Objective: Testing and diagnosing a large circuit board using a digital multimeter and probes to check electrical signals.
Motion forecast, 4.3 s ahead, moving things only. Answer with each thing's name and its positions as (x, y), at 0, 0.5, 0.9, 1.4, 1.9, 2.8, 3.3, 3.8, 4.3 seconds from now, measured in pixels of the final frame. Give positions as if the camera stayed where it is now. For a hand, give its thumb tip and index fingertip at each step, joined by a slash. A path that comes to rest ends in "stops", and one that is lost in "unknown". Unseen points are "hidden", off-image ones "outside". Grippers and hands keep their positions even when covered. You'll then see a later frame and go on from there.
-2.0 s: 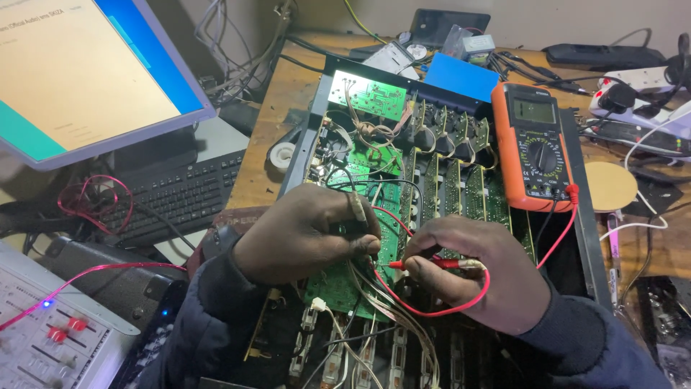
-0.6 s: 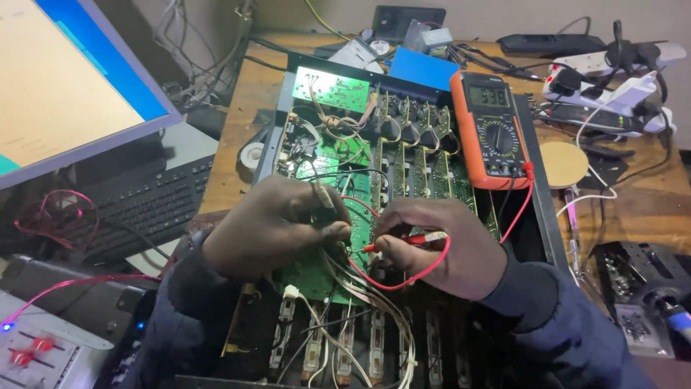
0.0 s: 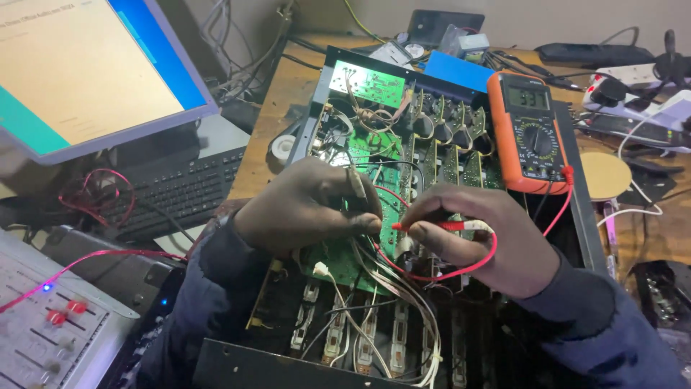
red multimeter probe: (437, 226) (433, 255) (431, 255) (431, 248) (428, 251) (432, 243) stops
right hand: (414, 229)/(405, 231) (403, 254)/(406, 267) (400, 254)/(399, 264) (406, 244)/(402, 254) (401, 247)/(399, 254) (402, 235)/(403, 250) (400, 237)/(399, 246) (400, 235)/(397, 243) (397, 240)/(396, 240)

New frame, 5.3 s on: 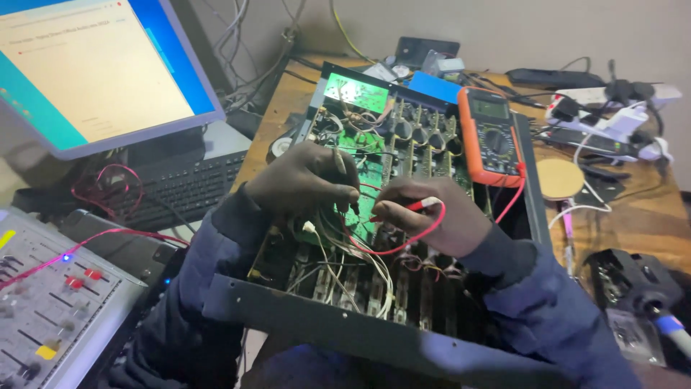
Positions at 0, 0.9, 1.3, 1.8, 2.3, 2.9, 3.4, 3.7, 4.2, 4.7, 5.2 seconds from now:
red multimeter probe: (405, 210) (404, 209) (404, 208) (403, 204) (431, 175) (491, 153) (411, 98) (407, 103) (395, 119) stops
black multimeter probe: (345, 180) (341, 175) (340, 180) (339, 178) (332, 109) (374, 84) (362, 75) (355, 78) (353, 79) (352, 83) (359, 96)
left hand: (361, 199)/(364, 189) (357, 187)/(351, 191) (357, 192)/(351, 195) (355, 186)/(353, 195) (349, 114)/(363, 107) (392, 80)/(396, 89) (373, 72)/(382, 68) (364, 76)/(371, 76) (363, 81)/(375, 82) (361, 86)/(374, 88) (374, 99)/(382, 96)
right hand: (376, 207)/(371, 206) (378, 199)/(378, 211) (378, 201)/(376, 212) (377, 196)/(375, 209) (407, 169)/(404, 169) (478, 157)/(464, 150) (407, 96)/(398, 87) (404, 106)/(394, 87) (390, 135)/(383, 102) stops

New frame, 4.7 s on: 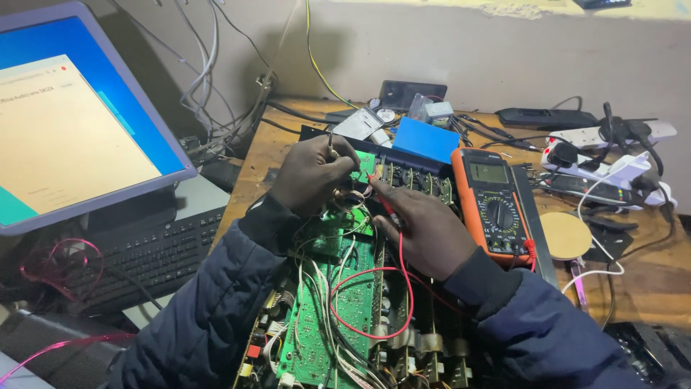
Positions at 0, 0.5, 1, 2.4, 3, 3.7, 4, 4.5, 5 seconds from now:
black multimeter probe: (336, 158) (344, 172) (344, 194) (336, 193) stops
left hand: (346, 162)/(360, 162) (361, 175)/(370, 169) (360, 196)/(365, 165) (347, 200)/(367, 170) stops
right hand: (379, 220)/(369, 180) (379, 220)/(370, 181) (381, 221)/(372, 182) (393, 209)/(379, 174) (389, 216)/(376, 183) (388, 215)/(375, 180) (395, 212)/(378, 174) (403, 215)/(381, 171) (403, 213)/(381, 169)

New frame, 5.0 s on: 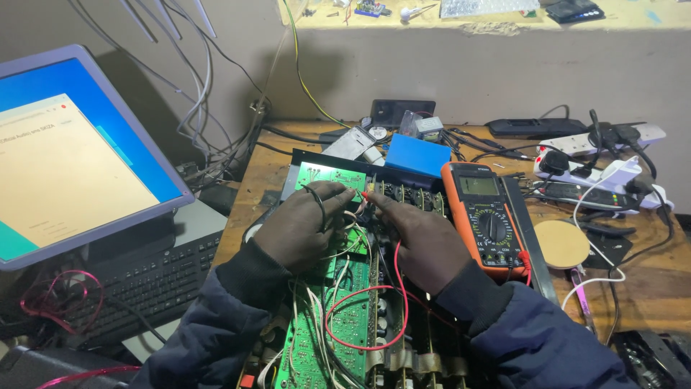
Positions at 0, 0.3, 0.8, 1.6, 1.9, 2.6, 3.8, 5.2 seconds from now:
red multimeter probe: (381, 214) (382, 213) (381, 214) (381, 214) (380, 214) (381, 205) (438, 173) (432, 186)
left hand: (339, 222)/(359, 190) (340, 222)/(359, 190) (339, 221)/(359, 190) (337, 222)/(358, 191) (338, 224)/(357, 190) (339, 222)/(358, 191) (342, 220)/(356, 192) (352, 213)/(362, 190)
right hand: (395, 231)/(371, 188) (395, 230)/(372, 187) (394, 230)/(370, 189) (395, 231)/(370, 189) (395, 232)/(370, 189) (393, 220)/(369, 177) (434, 175)/(430, 168) (423, 181)/(418, 183)

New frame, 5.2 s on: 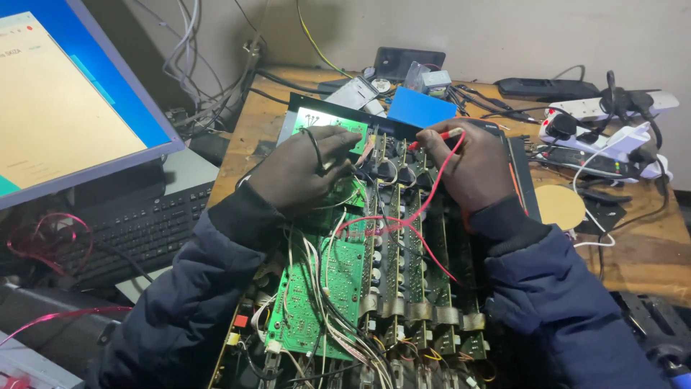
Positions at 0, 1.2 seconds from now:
red multimeter probe: (436, 138) (418, 144)
black multimeter probe: (325, 161) (358, 110)
left hand: (350, 163)/(362, 139) (374, 124)/(377, 124)
right hand: (427, 132)/(421, 134) (420, 138)/(406, 135)

